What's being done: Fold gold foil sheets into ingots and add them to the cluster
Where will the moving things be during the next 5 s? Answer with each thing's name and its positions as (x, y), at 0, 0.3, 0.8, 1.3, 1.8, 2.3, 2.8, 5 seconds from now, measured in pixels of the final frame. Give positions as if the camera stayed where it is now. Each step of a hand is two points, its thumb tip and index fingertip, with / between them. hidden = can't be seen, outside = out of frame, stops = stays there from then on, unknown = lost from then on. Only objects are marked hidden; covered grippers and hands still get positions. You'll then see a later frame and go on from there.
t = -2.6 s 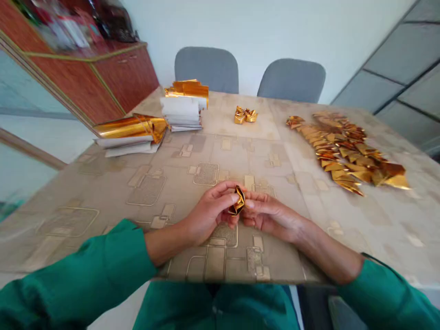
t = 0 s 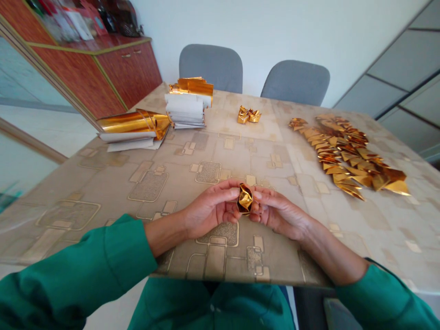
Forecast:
folded gold foil ingot: (245, 199) (250, 200) (257, 199) (246, 184) (261, 160) (256, 127) (253, 123) (255, 120)
left hand: (241, 193)/(245, 189) (244, 194)/(244, 189) (246, 195)/(243, 190) (240, 185)/(232, 180) (230, 186)/(230, 173) (231, 191)/(237, 180) (230, 191)/(238, 183) (132, 130)/(120, 139)
right hand: (252, 196)/(250, 198) (254, 195)/(249, 198) (254, 197)/(249, 198) (248, 188)/(251, 187) (265, 165)/(267, 165) (263, 132)/(261, 131) (255, 129)/(261, 123) (266, 174)/(263, 174)

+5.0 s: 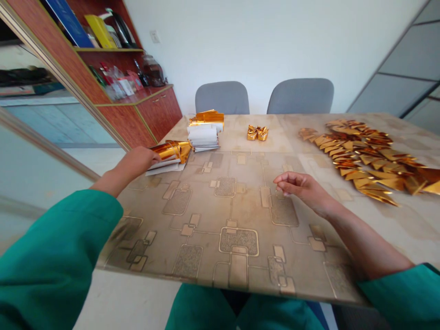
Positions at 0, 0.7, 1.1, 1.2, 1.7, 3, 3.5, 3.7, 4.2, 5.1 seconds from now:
gold foil sheet with white back: (164, 151) (213, 178) (257, 190) (252, 191) (249, 205) (259, 203) stops
left hand: (164, 157)/(155, 165) (203, 173)/(207, 168) (239, 192)/(247, 186) (236, 195)/(240, 190) (244, 237)/(248, 208) (242, 206)/(248, 196) (243, 205)/(249, 204) (245, 209)/(249, 210) (245, 210)/(250, 208) (248, 213)/(256, 210)
right hand: (277, 183)/(276, 184) (269, 202)/(262, 187) (271, 204)/(259, 183) (271, 204)/(257, 191) (265, 220)/(255, 219) (274, 202)/(274, 199) (275, 202)/(274, 195) (273, 197)/(279, 204) stops

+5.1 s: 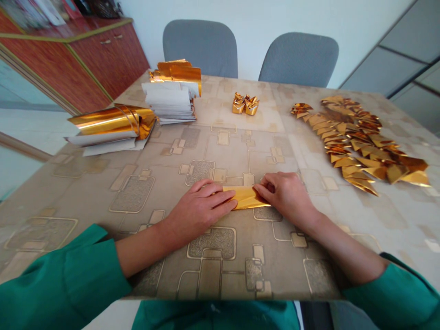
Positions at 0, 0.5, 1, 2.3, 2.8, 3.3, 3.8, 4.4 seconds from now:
gold foil sheet with white back: (243, 197) (243, 199) (244, 197) (238, 199) (234, 197) (237, 201) (236, 200) (233, 201)
left hand: (227, 209)/(236, 203) (225, 210)/(245, 208) (221, 210)/(243, 208) (219, 212)/(220, 211) (221, 206)/(218, 207) (224, 215)/(222, 214) (221, 205)/(215, 209) (223, 204)/(213, 206)
right hand: (258, 186)/(264, 194) (259, 184)/(261, 184) (259, 222)/(253, 212) (252, 216)/(254, 209) (236, 211)/(245, 208) (244, 213)/(249, 216) (242, 211)/(248, 217) (237, 206)/(247, 216)

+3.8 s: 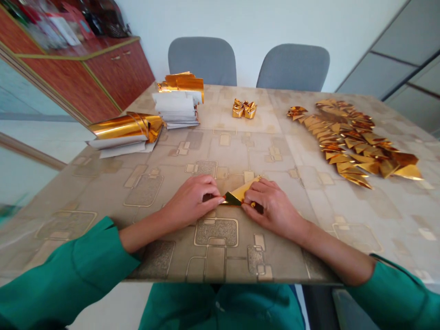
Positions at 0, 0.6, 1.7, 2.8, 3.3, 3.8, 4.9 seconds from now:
left hand: (224, 198)/(219, 203) (225, 198)/(217, 201) (224, 198)/(213, 197) (217, 217)/(235, 209) (208, 211)/(224, 206) (223, 208)/(228, 204) (230, 195)/(229, 191)
right hand: (243, 204)/(249, 209) (239, 200)/(248, 208) (239, 201)/(246, 206) (246, 205)/(241, 204) (249, 214)/(239, 210) (242, 212)/(233, 206) (259, 200)/(250, 197)

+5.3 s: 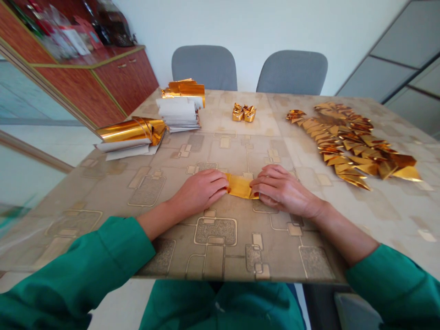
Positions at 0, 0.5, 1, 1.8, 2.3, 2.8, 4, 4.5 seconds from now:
gold foil sheet with white back: (240, 187) (235, 197) (237, 204) (234, 191) (233, 193) (228, 197) (224, 195) (228, 194)
left hand: (227, 189)/(227, 190) (232, 197)/(234, 196) (225, 195)/(232, 195) (231, 219)/(228, 213) (224, 205)/(225, 208) (217, 214)/(220, 211) (211, 204)/(209, 206) (222, 211)/(228, 207)
right hand: (258, 193)/(252, 195) (246, 221)/(234, 220) (244, 203)/(237, 195) (243, 197)/(240, 190) (240, 217)/(234, 205) (235, 206)/(236, 208) (232, 196)/(237, 200) (235, 198)/(235, 196)

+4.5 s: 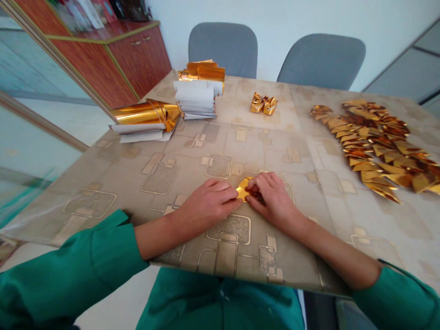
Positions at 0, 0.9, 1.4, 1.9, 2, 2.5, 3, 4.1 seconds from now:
gold foil sheet with white back: (243, 191) (247, 188) (247, 190) (252, 188) (253, 188) (251, 191) (254, 188) (265, 174)
left hand: (235, 207)/(241, 203) (231, 211)/(241, 204) (214, 209)/(230, 206) (245, 199)/(246, 198) (248, 196)/(248, 195) (243, 193)/(247, 186) (243, 194)/(244, 188) (253, 191)/(251, 183)
right hand: (249, 195)/(250, 193) (260, 222)/(244, 202) (266, 215)/(254, 204) (265, 213)/(255, 206) (266, 212)/(256, 206) (260, 199)/(250, 185) (264, 182)/(262, 177) (251, 192)/(245, 187)

